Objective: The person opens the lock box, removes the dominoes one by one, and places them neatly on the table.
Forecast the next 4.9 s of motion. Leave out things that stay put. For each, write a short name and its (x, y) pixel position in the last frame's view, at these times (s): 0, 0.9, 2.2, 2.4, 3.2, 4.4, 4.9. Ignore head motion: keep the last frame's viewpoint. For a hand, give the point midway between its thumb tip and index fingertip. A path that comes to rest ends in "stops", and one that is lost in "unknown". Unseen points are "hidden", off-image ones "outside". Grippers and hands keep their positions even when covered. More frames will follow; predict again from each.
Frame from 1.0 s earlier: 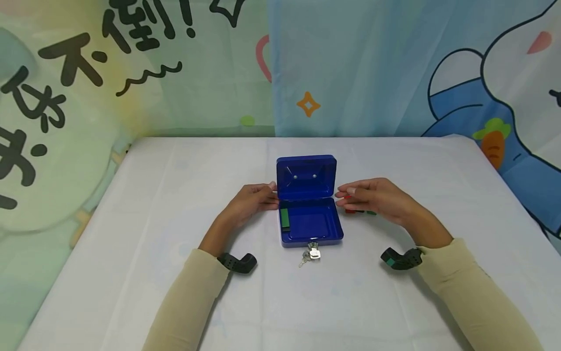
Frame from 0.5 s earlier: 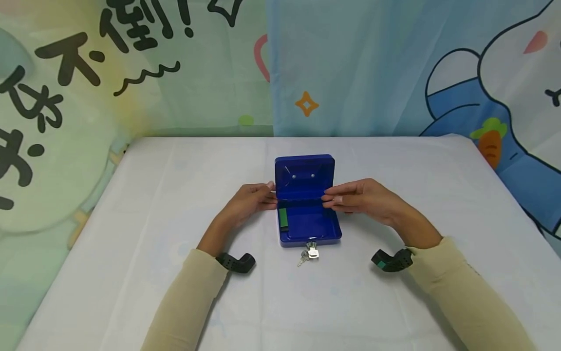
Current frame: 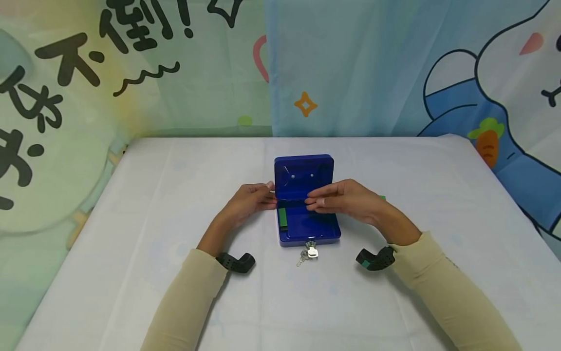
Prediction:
green domino: (282, 217) (282, 217) (282, 221) (283, 223) (285, 231) (286, 230) (290, 231)
right hand: (323, 198) (308, 206) (300, 208) (299, 208) (297, 212) (294, 218) (299, 219)

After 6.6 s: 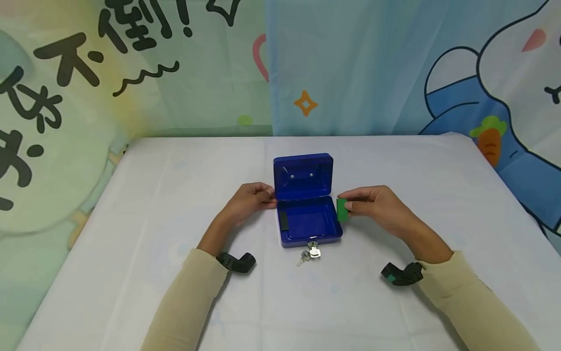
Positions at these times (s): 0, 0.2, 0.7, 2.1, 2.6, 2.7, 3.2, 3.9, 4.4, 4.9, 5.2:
green domino: (342, 210) (354, 208) (379, 203) (399, 201) stops
right hand: (352, 201) (363, 199) (388, 196) (404, 193) (405, 194) (404, 193) (404, 188) (383, 183) (368, 187) (351, 192) (343, 191)

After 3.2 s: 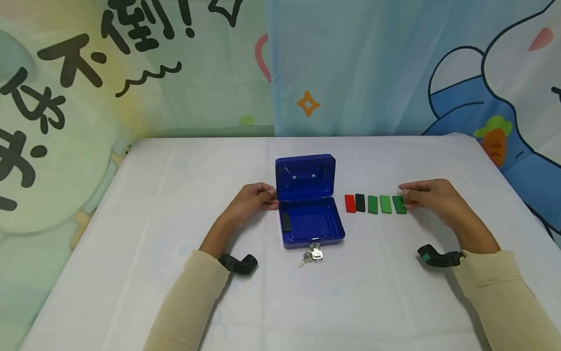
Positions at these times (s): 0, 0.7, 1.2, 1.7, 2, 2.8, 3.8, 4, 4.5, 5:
black domino: (286, 221) (286, 221) (286, 221) (286, 221) (286, 221) (286, 221) (286, 224) (287, 227) (289, 233) (289, 232)
right hand: (407, 189) (386, 184) (371, 188) (353, 193) (345, 192) (325, 202) (301, 208) (301, 209) (300, 217) (299, 224)

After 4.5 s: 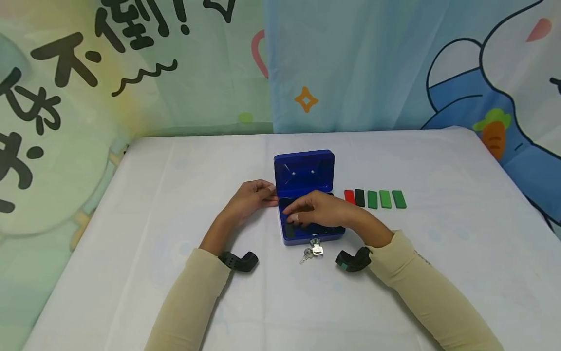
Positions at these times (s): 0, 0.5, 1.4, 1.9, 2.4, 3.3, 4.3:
black domino: (289, 230) (289, 229) (290, 229) (302, 218) (318, 212) (364, 200) (412, 190)
right hand: (300, 214) (298, 221) (298, 222) (310, 207) (325, 201) (370, 190) (414, 182)

